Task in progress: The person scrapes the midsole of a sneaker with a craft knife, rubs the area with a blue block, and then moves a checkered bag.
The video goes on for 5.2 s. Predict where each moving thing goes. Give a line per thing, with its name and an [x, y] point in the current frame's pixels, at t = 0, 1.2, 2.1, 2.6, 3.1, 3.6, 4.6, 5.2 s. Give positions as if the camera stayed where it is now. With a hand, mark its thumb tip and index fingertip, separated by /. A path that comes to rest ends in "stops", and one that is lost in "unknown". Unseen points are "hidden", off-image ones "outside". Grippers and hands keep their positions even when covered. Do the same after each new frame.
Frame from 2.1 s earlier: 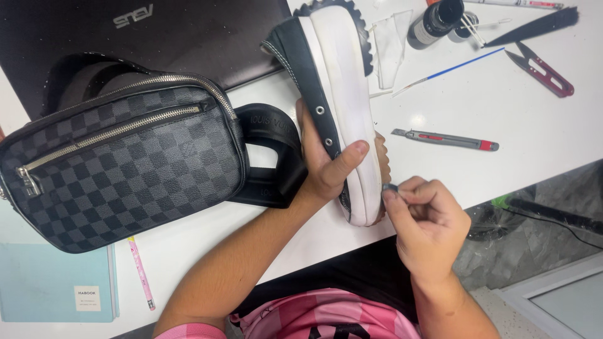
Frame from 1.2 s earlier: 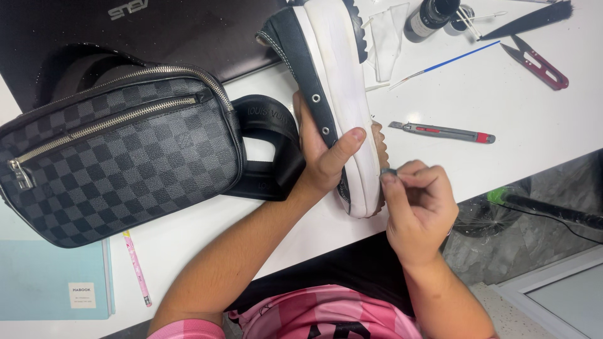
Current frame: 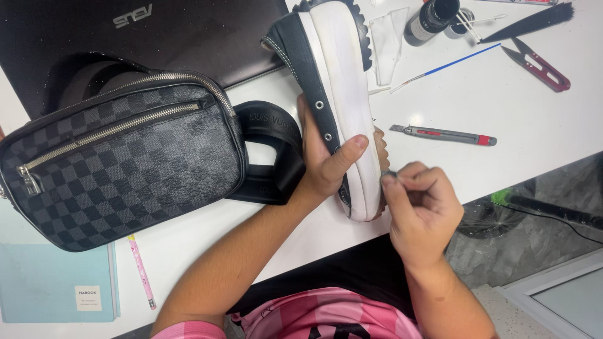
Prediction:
black and white platform sneaker: [337, 105] [336, 103] [344, 122] [351, 115] [342, 208] [339, 221] [340, 210] [343, 210]
small dark sandpaper scrap: [389, 174] [378, 221] hidden hidden hidden hidden hidden hidden
left hand: [362, 141]/[333, 88] [356, 132]/[329, 84] [357, 115]/[324, 71] [331, 165]/[350, 102] [326, 175]/[357, 146] [294, 290]/[324, 212] [303, 282]/[324, 195] [298, 281]/[325, 200]
right hand: [388, 178]/[403, 188] [379, 221]/[389, 226] [391, 231]/[417, 201] [385, 249]/[423, 167] [426, 202]/[464, 188] [401, 203]/[394, 199] [372, 225]/[371, 223] [392, 209]/[390, 191]

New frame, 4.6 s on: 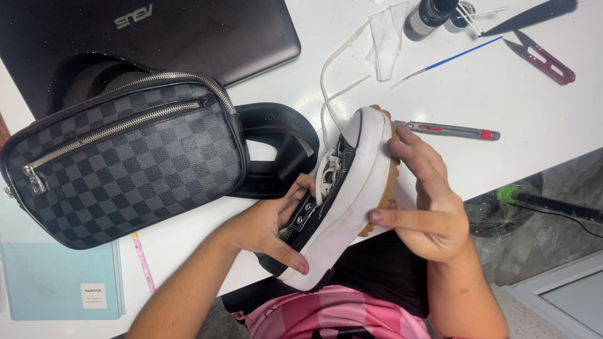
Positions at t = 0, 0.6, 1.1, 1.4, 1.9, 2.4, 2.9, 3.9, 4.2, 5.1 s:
black and white platform sneaker: [339, 202] [342, 203] [340, 202] [340, 202] [339, 201] [340, 201] [343, 199] [391, 213] [391, 223] [380, 217]
left hand: [303, 273]/[324, 189] [298, 273]/[325, 194] [297, 277]/[326, 192] [298, 275]/[326, 196] [299, 272]/[325, 188] [300, 272]/[325, 188] [303, 269]/[326, 186] [365, 249]/[351, 172] [375, 240]/[374, 217] [367, 221]/[394, 142]
right hand: [370, 216]/[369, 213] [391, 201]/[387, 182] [390, 204]/[385, 189] [377, 232]/[375, 230] [392, 179]/[399, 149] [390, 204]/[384, 185] [358, 226]/[358, 232] [412, 159]/[377, 145] [407, 154]/[359, 137] [391, 157]/[364, 133]

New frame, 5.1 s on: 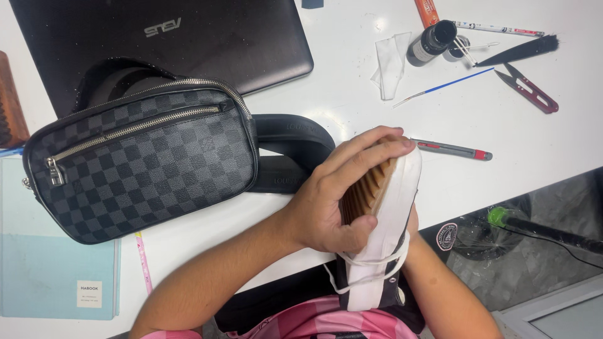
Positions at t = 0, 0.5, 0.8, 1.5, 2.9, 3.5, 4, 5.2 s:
black and white platform sneaker: [382, 226] [373, 224] [376, 226] [358, 231] [372, 223] [376, 215] [378, 172] [370, 147]
blue-grey sanding block: [313, 4] [313, 4] [313, 4] [313, 4] [428, 119] [484, 189] [479, 229] [422, 210]
left hand: [372, 224]/[398, 154] [366, 201]/[390, 163] [362, 215]/[391, 167] [347, 192]/[373, 148] [360, 195]/[360, 156] [327, 220]/[336, 194] [405, 199]/[452, 182] [389, 148]/[393, 145]
right hand: [391, 171]/[366, 150] [343, 197]/[359, 147] [348, 199]/[350, 160] [367, 195]/[366, 161] [393, 128]/[389, 120] [444, 178]/[444, 171] [443, 220]/[447, 214] [407, 207]/[406, 185]

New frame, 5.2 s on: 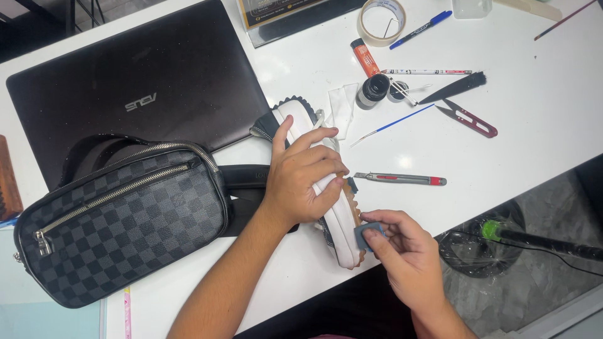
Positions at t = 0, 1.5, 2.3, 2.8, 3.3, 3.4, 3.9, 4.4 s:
blue-grey sanding block: [369, 234] [365, 212] [358, 202] [355, 201] [351, 199] [344, 182] stops
left hand: [339, 182]/[343, 179] [335, 179]/[339, 179] [320, 178]/[337, 176] [317, 179]/[335, 177] stops
right hand: [371, 235]/[368, 214] [358, 216]/[367, 201] [353, 207]/[369, 178] [352, 207]/[367, 181] [350, 204]/[364, 178] [347, 188]/[363, 164] [345, 181]/[361, 158] [345, 187]/[358, 164]

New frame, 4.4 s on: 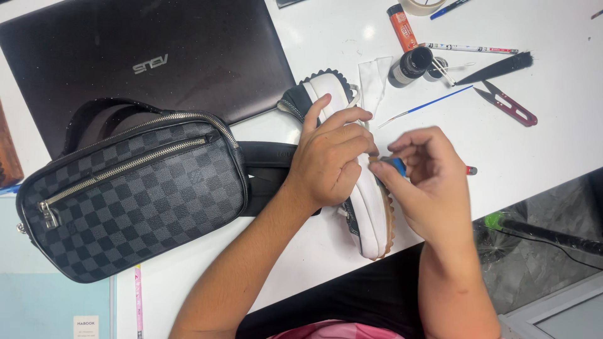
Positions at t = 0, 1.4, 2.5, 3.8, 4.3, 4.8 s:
blue-grey sanding block: [391, 167] [400, 220] [402, 218] [400, 238] stops
right hand: [377, 170]/[395, 147] [386, 221]/[402, 201] [387, 214]/[408, 204] [386, 234]/[405, 225] stops

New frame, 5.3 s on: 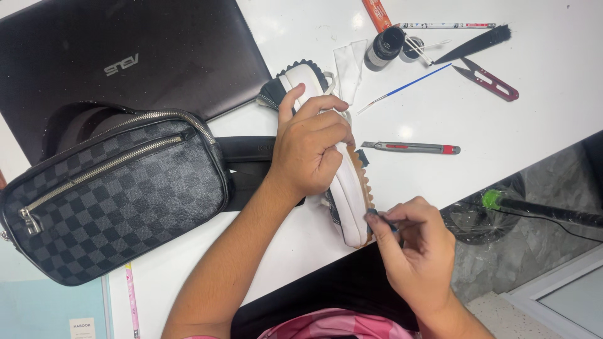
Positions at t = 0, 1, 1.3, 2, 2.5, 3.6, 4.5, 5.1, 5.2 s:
blue-grey sanding block: [383, 221] [380, 235] [377, 180] [380, 223] [377, 205] [398, 193] [410, 211] [405, 206] [391, 215]
left hand: [329, 151]/[345, 149] [326, 152]/[342, 150] [328, 151]/[344, 150] [326, 152]/[341, 150] [325, 152]/[342, 150] [327, 152]/[349, 147] [395, 221]/[392, 203] [356, 205]/[371, 171] [358, 220]/[365, 178]
right hand: [371, 218]/[388, 211] [367, 229]/[380, 224] [366, 179]/[383, 173] [369, 217]/[385, 211] [368, 205]/[384, 199] [409, 204]/[415, 197] [400, 219]/[416, 199] [408, 210]/[406, 201] [395, 219]/[391, 205]

